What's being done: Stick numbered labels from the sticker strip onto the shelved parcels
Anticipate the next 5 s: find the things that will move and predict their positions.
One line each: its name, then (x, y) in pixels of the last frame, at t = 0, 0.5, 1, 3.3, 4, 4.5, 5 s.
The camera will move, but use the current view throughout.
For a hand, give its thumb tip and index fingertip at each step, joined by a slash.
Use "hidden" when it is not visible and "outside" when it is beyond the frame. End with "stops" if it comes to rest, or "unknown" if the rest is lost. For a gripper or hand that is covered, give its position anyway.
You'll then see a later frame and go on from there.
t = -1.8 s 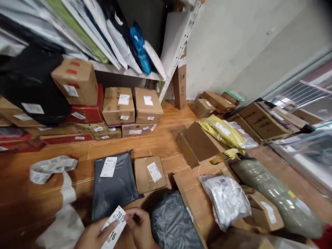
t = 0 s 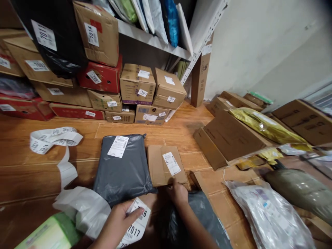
long white numbered sticker strip: (134, 228) outside outside hidden outside outside outside
white label numbered 7016: (140, 211) (113, 231) (83, 243) hidden hidden hidden hidden
green and yellow cracker box: (48, 234) (48, 234) (48, 234) (48, 234) (74, 248) (114, 187) (121, 203)
left hand: (144, 208)/(140, 216) (114, 226)/(108, 246) (82, 233)/outside unknown
right hand: (171, 185)/(172, 183) (110, 222)/(114, 216) outside/(90, 233) outside/(72, 229) outside/(87, 248) (135, 195)/(131, 171) (145, 182)/(132, 194)

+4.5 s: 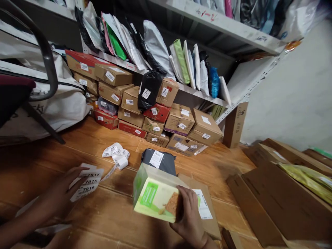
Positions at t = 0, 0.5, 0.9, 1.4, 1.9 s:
long white numbered sticker strip: (88, 178) (95, 182) (89, 187) (117, 195) (137, 231)
green and yellow cracker box: (160, 196) (169, 212) (164, 211) (159, 182) (164, 182)
right hand: (175, 212)/(177, 187) (190, 202)/(178, 208) (183, 214)/(169, 213) (172, 183)/(167, 183) (140, 218)/(141, 211)

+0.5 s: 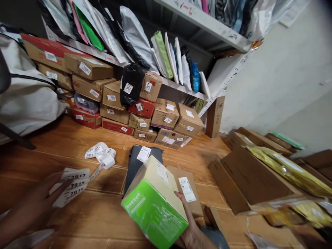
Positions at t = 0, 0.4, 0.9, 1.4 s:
long white numbered sticker strip: (74, 187) (68, 193) (100, 196) (121, 226)
green and yellow cracker box: (155, 203) (150, 203) (146, 177) (148, 176)
left hand: (71, 179)/(70, 178) (62, 189)/(64, 185) (95, 200)/(95, 201) (123, 215)/(123, 223)
right hand: (173, 190)/(163, 197) (168, 202)/(156, 204) (159, 176)/(154, 177) (124, 213)/(126, 207)

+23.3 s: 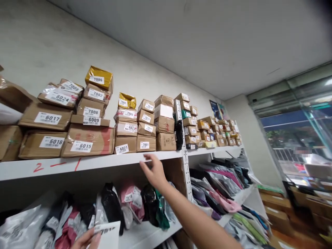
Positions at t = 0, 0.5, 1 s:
right hand: (141, 163)/(142, 157) (137, 124)/(142, 117) (123, 207)/(122, 196)

